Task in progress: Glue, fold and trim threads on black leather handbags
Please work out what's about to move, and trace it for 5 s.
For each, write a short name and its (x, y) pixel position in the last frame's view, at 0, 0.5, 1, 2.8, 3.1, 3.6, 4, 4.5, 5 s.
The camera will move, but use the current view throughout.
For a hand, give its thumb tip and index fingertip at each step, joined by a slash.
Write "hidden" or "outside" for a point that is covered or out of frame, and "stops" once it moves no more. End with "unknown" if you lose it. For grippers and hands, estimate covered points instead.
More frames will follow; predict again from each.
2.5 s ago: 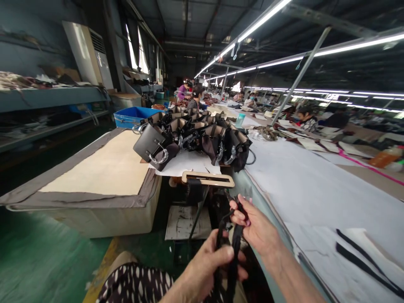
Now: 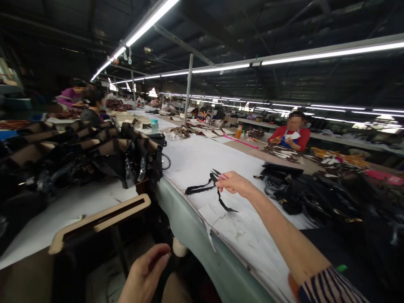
thread snips: (218, 175) (120, 234) (120, 249) (229, 189) (243, 172) (233, 177) (223, 182) (221, 185) (213, 185)
black fabric strip with wide end: (222, 200) outside outside (210, 235) (233, 204) (234, 205) (230, 209) stops
left hand: (171, 253)/(174, 252) outside outside unknown
right hand: (215, 183)/(221, 187) (106, 260)/(127, 259) (108, 261)/(129, 260) (221, 191)/(224, 200) (244, 175)/(243, 177) (233, 181)/(234, 184) (220, 183)/(222, 188) (222, 186)/(220, 190) (208, 185)/(211, 189)

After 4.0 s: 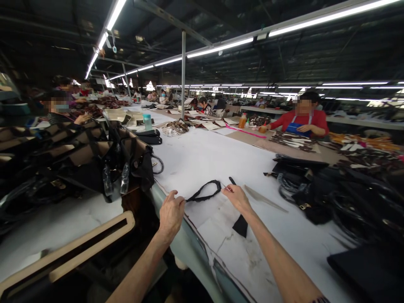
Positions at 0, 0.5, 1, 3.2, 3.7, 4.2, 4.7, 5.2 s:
thread snips: (227, 189) (225, 193) (215, 194) hidden hidden hidden hidden hidden
left hand: (182, 201)/(185, 203) (180, 203)/(184, 203) (183, 184)/(182, 183) unknown
right hand: (224, 189)/(227, 196) (226, 194)/(225, 199) (209, 194)/(212, 199) unknown

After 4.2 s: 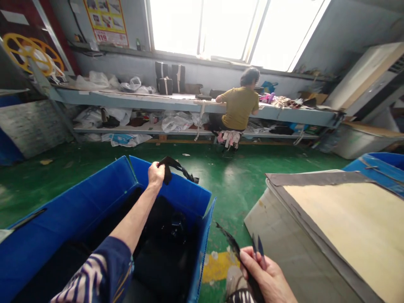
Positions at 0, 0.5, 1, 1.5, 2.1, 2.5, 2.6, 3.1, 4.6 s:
thread snips: (258, 250) (248, 235) (235, 223) (228, 209) (224, 203) (222, 205) (221, 205) (220, 204) (218, 200)
long narrow black fabric strip: (239, 252) (239, 251) (210, 195) (216, 206) stops
short knotted black strap: (174, 166) (175, 180) stops
left hand: (167, 166)/(167, 165) (243, 233)/(243, 242) (221, 194)/(215, 196) (220, 204)/(220, 202) (222, 202)/(218, 202) (221, 203)/(217, 202) (221, 203)/(217, 203) (221, 203)/(218, 202) (218, 201)/(217, 204)
right hand: (239, 248)/(241, 263) (233, 230)/(231, 242) (240, 221)/(235, 236) (231, 210)/(230, 221) (227, 204)/(231, 215) (225, 206)/(226, 218) (224, 206)/(225, 217) (223, 206)/(224, 214) (220, 202)/(225, 209)

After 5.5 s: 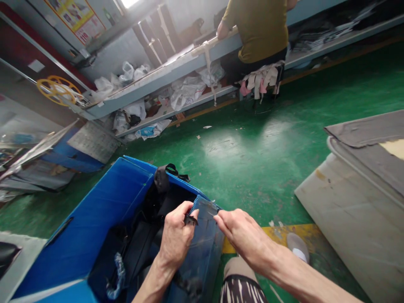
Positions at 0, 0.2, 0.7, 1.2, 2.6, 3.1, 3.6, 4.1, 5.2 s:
thread snips: (213, 215) (227, 218) (243, 258) (251, 249) (217, 208) (230, 214) (218, 217) (216, 214) (214, 212)
long narrow black fabric strip: (190, 220) (194, 222) (205, 259) (228, 258) (212, 210) (216, 208) (218, 207) (220, 207) (216, 209)
left hand: (201, 212)/(203, 215) (203, 218)/(202, 219) (205, 268)/outside (231, 279)/(240, 289) (207, 212)/(208, 215) (206, 211)/(207, 212) (208, 209)/(209, 212) (210, 210)/(211, 211) (203, 207)/(206, 199)
right hand: (219, 216)/(224, 232) (231, 219)/(241, 241) (223, 270)/(219, 254) (232, 256)/(233, 256) (210, 209)/(214, 220) (221, 215)/(219, 204) (223, 218)/(229, 237) (220, 216)/(224, 232) (217, 211)/(224, 230)

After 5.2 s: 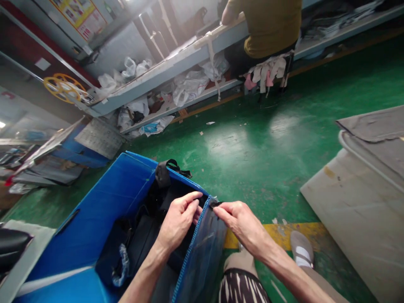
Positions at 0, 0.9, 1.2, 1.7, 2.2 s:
thread snips: (213, 208) (206, 209) (213, 200) (205, 189) (195, 224)
long narrow black fabric strip: (214, 205) (201, 213) (200, 211) (205, 217) (201, 213)
left hand: (201, 202)/(205, 195) (195, 207)/(203, 212) (192, 208)/(199, 211) (184, 198)/(187, 198) (182, 197)/(186, 199)
right hand: (215, 207)/(222, 226) (206, 207)/(219, 225) (211, 201)/(222, 215) (202, 192)/(210, 199) (186, 217)/(193, 217)

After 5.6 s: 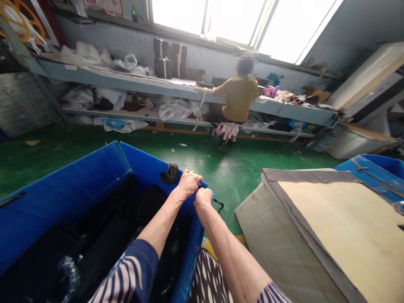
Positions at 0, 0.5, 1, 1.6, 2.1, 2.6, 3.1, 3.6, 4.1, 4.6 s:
thread snips: hidden (207, 194) (215, 198) (210, 195) (205, 191) (205, 190) (205, 188) (204, 187) hidden hidden
long narrow black fabric strip: (218, 205) (202, 188) (203, 191) (205, 196) (203, 194) (203, 193) stops
left hand: (199, 183)/(199, 186) (200, 183)/(200, 183) (200, 189)/(200, 191) (204, 188)/(205, 192) (203, 189)/(204, 191) (202, 189)/(204, 191) (202, 188)/(204, 190) (202, 188)/(205, 191) (198, 179)/(199, 179) (200, 182)/(200, 179)

